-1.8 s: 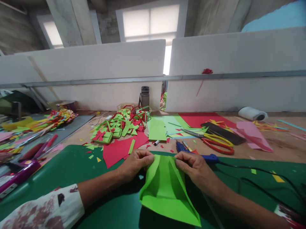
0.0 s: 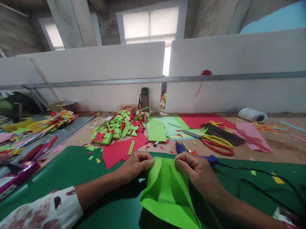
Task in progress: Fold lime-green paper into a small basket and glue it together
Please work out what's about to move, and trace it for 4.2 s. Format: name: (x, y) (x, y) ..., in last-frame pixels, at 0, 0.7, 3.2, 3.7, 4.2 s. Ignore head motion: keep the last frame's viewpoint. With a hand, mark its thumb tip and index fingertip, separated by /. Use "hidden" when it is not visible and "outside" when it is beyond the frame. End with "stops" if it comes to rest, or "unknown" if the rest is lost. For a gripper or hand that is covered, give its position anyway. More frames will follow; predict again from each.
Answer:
lime-green folded paper basket: (166, 191) (165, 184) (163, 174) stops
blue hot glue gun: (187, 152) (187, 152) (192, 180) (187, 165) (179, 162)
left hand: (156, 162)/(151, 167) (154, 161)/(150, 162) (153, 156)/(154, 153) (155, 159)/(157, 156) (154, 159)/(158, 156)
right hand: (175, 159)/(176, 168) (183, 164)/(177, 158) (196, 193)/(185, 175) (188, 175)/(194, 181) (186, 171)/(189, 176)

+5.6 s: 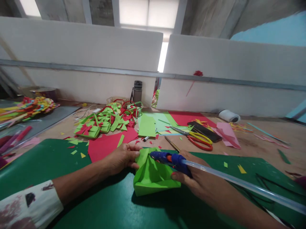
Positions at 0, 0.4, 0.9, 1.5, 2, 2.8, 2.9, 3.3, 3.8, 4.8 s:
lime-green folded paper basket: (153, 172) (152, 173) (154, 172) (154, 171) (153, 175) (155, 169) (155, 173) (156, 174) (154, 171) (162, 175)
blue hot glue gun: (172, 160) (171, 164) (189, 139) (181, 148) (209, 160) stops
left hand: (144, 155)/(144, 152) (144, 155)/(144, 152) (144, 155)/(145, 152) (144, 154)/(144, 152) (146, 152)/(150, 153) (146, 155)/(146, 162) (146, 155)/(146, 163) (147, 156)/(147, 165) (152, 158)/(153, 165) (152, 161)/(151, 169)
right hand: (174, 169)/(172, 168) (177, 174)/(176, 175) (187, 149)/(188, 150) (190, 155)/(184, 141) (175, 144)/(172, 136) (162, 150)/(160, 153) (161, 152)/(158, 151) (158, 156)/(162, 162) (164, 152)/(166, 162) (161, 149)/(164, 159)

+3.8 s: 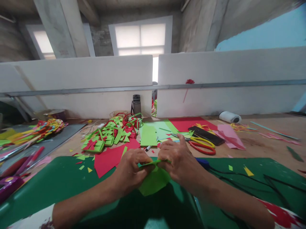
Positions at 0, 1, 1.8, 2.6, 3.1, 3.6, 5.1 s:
lime-green folded paper basket: (154, 178) (162, 181) (160, 183) (159, 170) (155, 168) (156, 172) (158, 175)
blue hot glue gun: (201, 162) (201, 162) (201, 162) (183, 156) (193, 145) (177, 164) (177, 166)
left hand: (151, 166)/(152, 172) (152, 169)/(152, 176) (159, 164)/(162, 176) (153, 151)/(156, 154) (152, 152)/(154, 155) (154, 153)/(158, 154) (156, 156)/(162, 156)
right hand: (162, 159)/(165, 168) (158, 156)/(163, 165) (157, 154)/(159, 162) (193, 163)/(183, 151) (193, 158)/(190, 162) (178, 179)/(172, 159) (182, 180)/(172, 162)

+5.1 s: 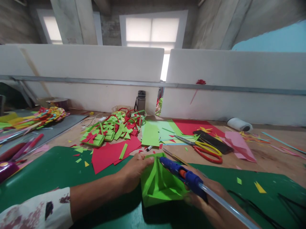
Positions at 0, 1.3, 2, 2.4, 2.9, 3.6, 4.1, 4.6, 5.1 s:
lime-green folded paper basket: (160, 181) (162, 180) (162, 180) (166, 189) (165, 189) (163, 190) (160, 184) (159, 183) (163, 192)
blue hot glue gun: (184, 175) (201, 148) (188, 169) (196, 171) stops
left hand: (160, 159)/(165, 160) (159, 159)/(161, 158) (159, 157)/(156, 159) (163, 163)/(158, 164) (164, 164)/(164, 168) (164, 166)/(163, 172) (160, 161)/(160, 165) (160, 162)/(159, 168) (162, 170)/(159, 172)
right hand: (187, 191)/(177, 168) (201, 160)/(199, 140) (205, 180)/(192, 164) (171, 169)/(167, 171) (167, 167)/(172, 173) (165, 165)/(167, 172) (167, 172)/(169, 177) (167, 175)/(168, 178) (164, 170)/(167, 174)

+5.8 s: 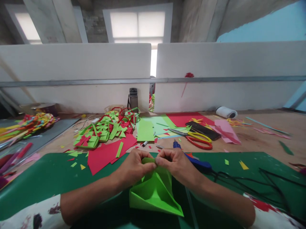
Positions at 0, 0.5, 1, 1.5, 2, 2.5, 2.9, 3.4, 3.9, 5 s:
lime-green folded paper basket: (155, 189) (154, 189) (155, 183) (153, 185) (153, 184) (153, 170) (152, 169) (151, 170) (151, 171) (147, 169)
left hand: (157, 165)/(154, 167) (157, 168)/(153, 170) (158, 168)/(153, 170) (157, 168)/(153, 168) (157, 161)/(153, 163) (147, 165)/(146, 174) (149, 165)/(148, 172) (147, 164)/(148, 169) (143, 163)/(141, 176) (142, 168)/(138, 177)
right hand: (156, 159)/(160, 167) (155, 161)/(160, 171) (156, 167)/(160, 169) (158, 173)/(164, 174) (157, 165)/(165, 172) (156, 154)/(158, 160) (155, 160)/(154, 161) (154, 168)/(158, 175) (157, 164)/(164, 176) (152, 193)/(146, 183)

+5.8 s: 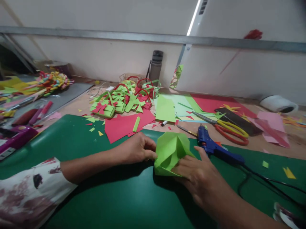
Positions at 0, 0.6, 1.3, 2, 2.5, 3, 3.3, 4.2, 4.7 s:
lime-green folded paper basket: (171, 154) (171, 157) (170, 157) (170, 156) (174, 153) (176, 146) (179, 141) (177, 143) (177, 145)
left hand: (156, 157)/(158, 161) (155, 161)/(148, 164) (151, 165)/(154, 166) (152, 167)/(156, 172) (153, 174)/(167, 170) (169, 171)/(176, 161) (164, 168)/(162, 148) (161, 165)/(164, 156) (168, 170)/(169, 148)
right hand: (179, 172)/(176, 183) (179, 171)/(174, 182) (179, 172)/(175, 183) (170, 172)/(174, 182) (173, 165)/(175, 176) (176, 161)/(176, 171) (177, 159)/(174, 164) (178, 160)/(171, 163) (176, 163)/(171, 169)

